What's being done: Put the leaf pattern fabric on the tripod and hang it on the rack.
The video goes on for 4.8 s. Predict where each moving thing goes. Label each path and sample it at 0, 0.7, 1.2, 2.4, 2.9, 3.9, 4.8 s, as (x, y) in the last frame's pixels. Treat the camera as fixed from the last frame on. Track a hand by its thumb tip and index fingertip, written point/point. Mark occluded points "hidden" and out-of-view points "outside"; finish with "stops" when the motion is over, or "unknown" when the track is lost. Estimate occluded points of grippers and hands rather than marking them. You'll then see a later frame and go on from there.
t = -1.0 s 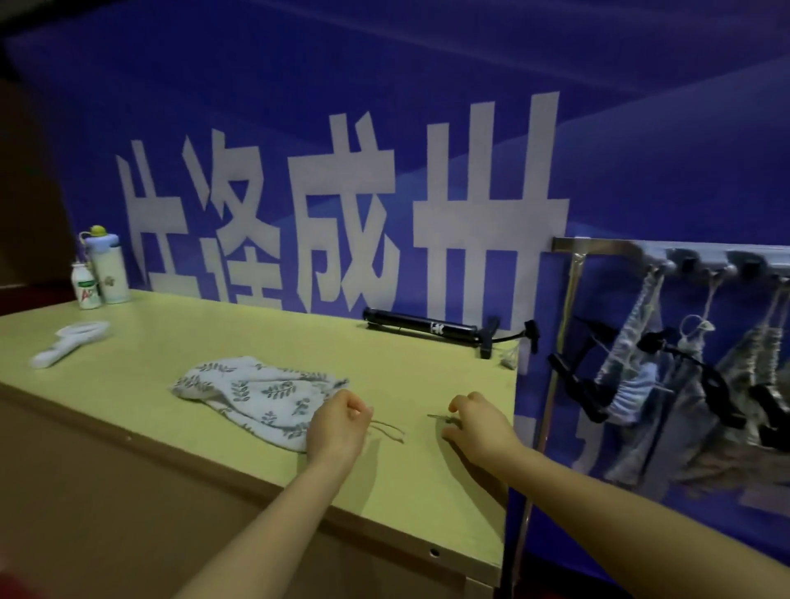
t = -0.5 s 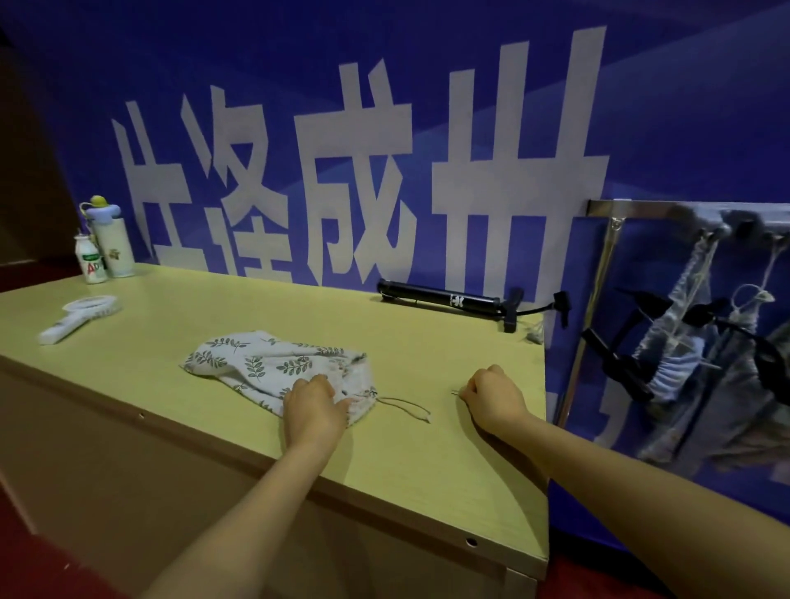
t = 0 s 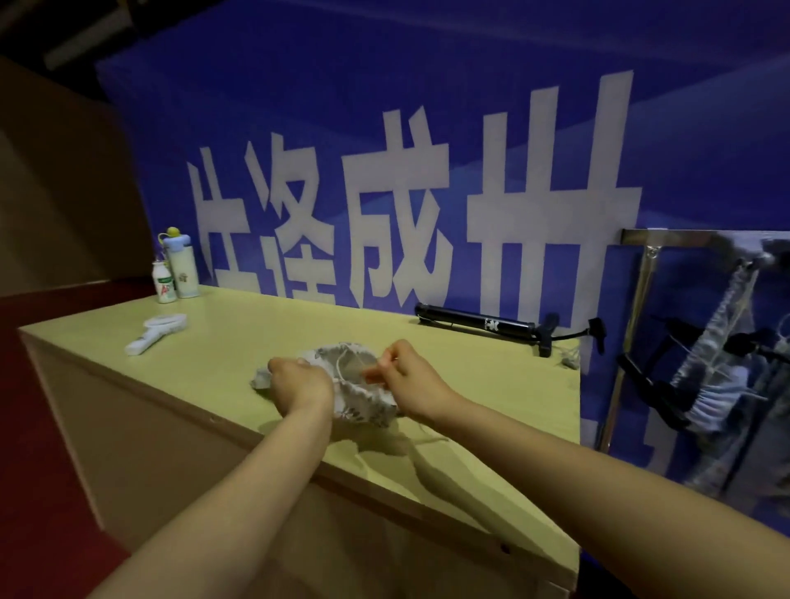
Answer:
leaf pattern drawstring bag: (339, 383) (209, 555) (297, 515) (409, 388) (406, 386) (170, 474) (354, 480)
black hand air pump: (491, 326) (491, 326) (491, 326) (480, 321) (475, 329) (354, 320) (300, 343)
left hand: (298, 366)/(294, 364) (193, 349)/(201, 360) (291, 341)/(294, 351) (411, 317)/(415, 320) (385, 320)/(390, 324) (181, 300)/(189, 312) (274, 365)/(299, 363)
right hand: (378, 353)/(376, 364) (305, 392)/(302, 404) (315, 407)/(318, 414) (481, 326)/(485, 307) (479, 331)/(485, 322) (374, 329)/(358, 299) (356, 383)/(365, 345)

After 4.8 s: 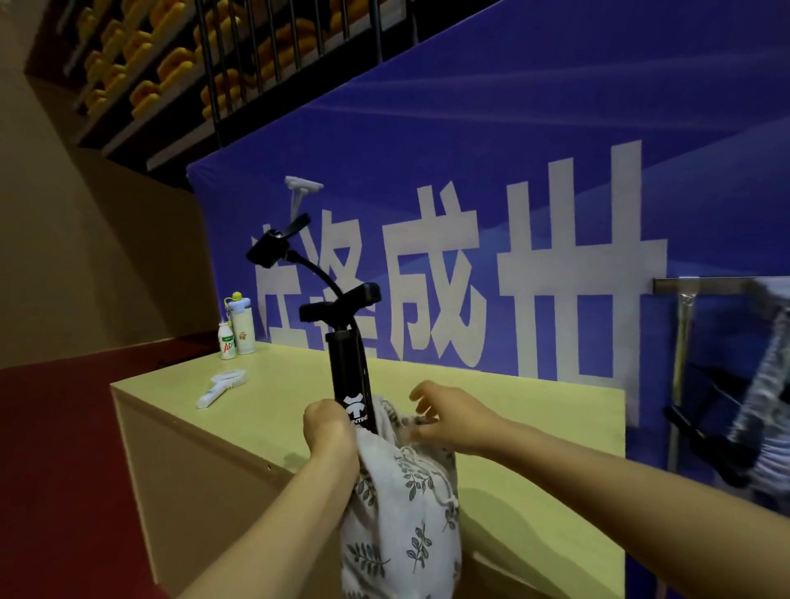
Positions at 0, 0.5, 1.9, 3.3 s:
leaf pattern drawstring bag: (401, 525) (433, 517) outside outside
black hand air pump: (353, 395) (379, 395) outside outside
left hand: (330, 415)/(352, 413) (363, 415)/(379, 412) outside outside
right hand: (401, 432)/(408, 397) (427, 415)/(435, 434) outside outside

